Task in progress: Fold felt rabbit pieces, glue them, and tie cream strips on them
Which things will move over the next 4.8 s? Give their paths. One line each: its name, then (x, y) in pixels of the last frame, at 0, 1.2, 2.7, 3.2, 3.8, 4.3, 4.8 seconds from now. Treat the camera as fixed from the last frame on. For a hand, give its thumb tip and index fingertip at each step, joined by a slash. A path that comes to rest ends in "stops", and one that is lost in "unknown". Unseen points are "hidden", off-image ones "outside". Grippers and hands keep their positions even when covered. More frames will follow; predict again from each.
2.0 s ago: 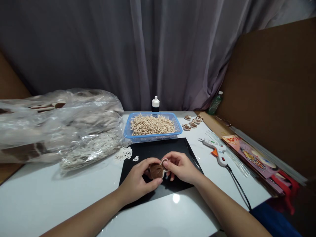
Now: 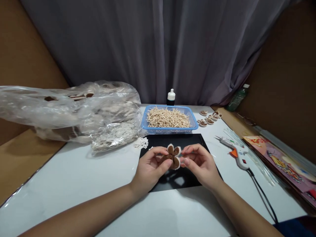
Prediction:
brown and white felt rabbit: (171, 158) (181, 137) (176, 134) (169, 145) (169, 152) stops
left hand: (170, 161)/(167, 156) (271, 147)/(257, 129) (315, 158)/(265, 140) (169, 144)/(164, 139) (172, 152)/(164, 145) stops
right hand: (184, 161)/(186, 154) (181, 144)/(177, 142) (191, 150)/(175, 147) (180, 150)/(177, 151) (177, 155)/(175, 158) (176, 156)/(175, 160) (176, 156)/(175, 161)

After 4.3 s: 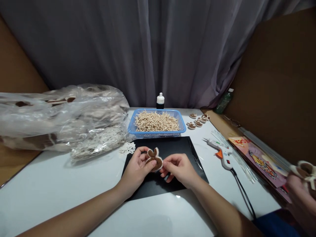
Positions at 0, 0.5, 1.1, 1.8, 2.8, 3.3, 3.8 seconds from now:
brown and white felt rabbit: (155, 160) (154, 161) (154, 162) (159, 168) (142, 150) (161, 144) (165, 144)
left hand: (157, 160)/(150, 153) (157, 160)/(150, 153) (157, 163)/(151, 155) (160, 170)/(161, 166) (145, 152)/(145, 154) (289, 177)/(259, 161) (289, 181)/(257, 160)
right hand: (161, 163)/(161, 167) (161, 162)/(161, 168) (160, 165)/(162, 168) (160, 165)/(162, 166) (159, 165)/(161, 166) (157, 173)/(165, 174) (163, 164)/(169, 173)

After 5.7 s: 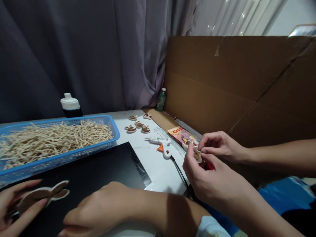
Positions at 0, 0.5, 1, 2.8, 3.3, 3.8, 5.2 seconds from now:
brown and white felt rabbit: (40, 197) (36, 199) (33, 201) (2, 234) (21, 228) (30, 218) (16, 222)
white hot glue gun with orange trigger: (163, 145) (163, 145) (163, 145) (163, 145) (163, 145) (164, 155) (82, 218)

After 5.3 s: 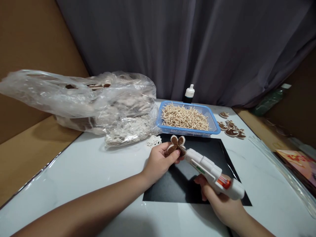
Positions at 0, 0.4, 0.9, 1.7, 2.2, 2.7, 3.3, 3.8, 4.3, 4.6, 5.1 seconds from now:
brown and white felt rabbit: (176, 146) (176, 146) (176, 146) (175, 146) (175, 144) (177, 147) (176, 146) (176, 146) (176, 146) (168, 142) (169, 143)
white hot glue gun with orange trigger: (210, 173) (210, 172) (210, 172) (209, 174) (208, 174) (211, 173) (212, 173) (207, 177) (219, 167) (214, 153) (213, 152)
left hand: (180, 151)/(180, 152) (180, 151)/(180, 152) (180, 150)/(180, 152) (178, 150)/(178, 152) (179, 149)/(179, 151) (181, 151)/(181, 153) (181, 149)/(180, 150) (180, 150)/(180, 151) (180, 150)/(181, 150) (172, 144)/(171, 142) (173, 144)/(173, 145)
right hand: (199, 180)/(203, 190) (201, 180)/(198, 186) (202, 181)/(198, 185) (200, 182)/(201, 187) (200, 182)/(200, 187) (200, 181)/(200, 185) (202, 179)/(201, 184) (199, 182)/(199, 188) (207, 172)/(202, 168) (211, 152)/(212, 163) (211, 149)/(216, 152)

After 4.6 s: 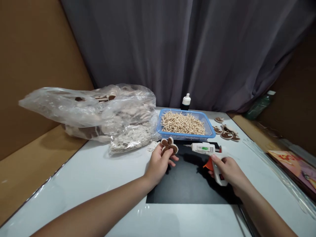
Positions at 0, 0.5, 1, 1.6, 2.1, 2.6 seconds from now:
left hand: (173, 148)/(172, 146) (173, 148)/(173, 150) (175, 150)/(175, 151) (175, 150)/(175, 150) (177, 152)/(176, 155) (176, 150)/(175, 151)
right hand: (209, 154)/(210, 165) (209, 152)/(213, 155) (209, 152)/(213, 157) (208, 153)/(213, 158) (196, 171)/(193, 179) (213, 152)/(207, 160)

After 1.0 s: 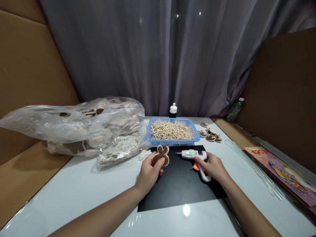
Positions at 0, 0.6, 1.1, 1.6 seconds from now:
right hand: (196, 156)/(201, 160) (195, 157)/(201, 161) (182, 173)/(180, 181) (195, 154)/(193, 162)

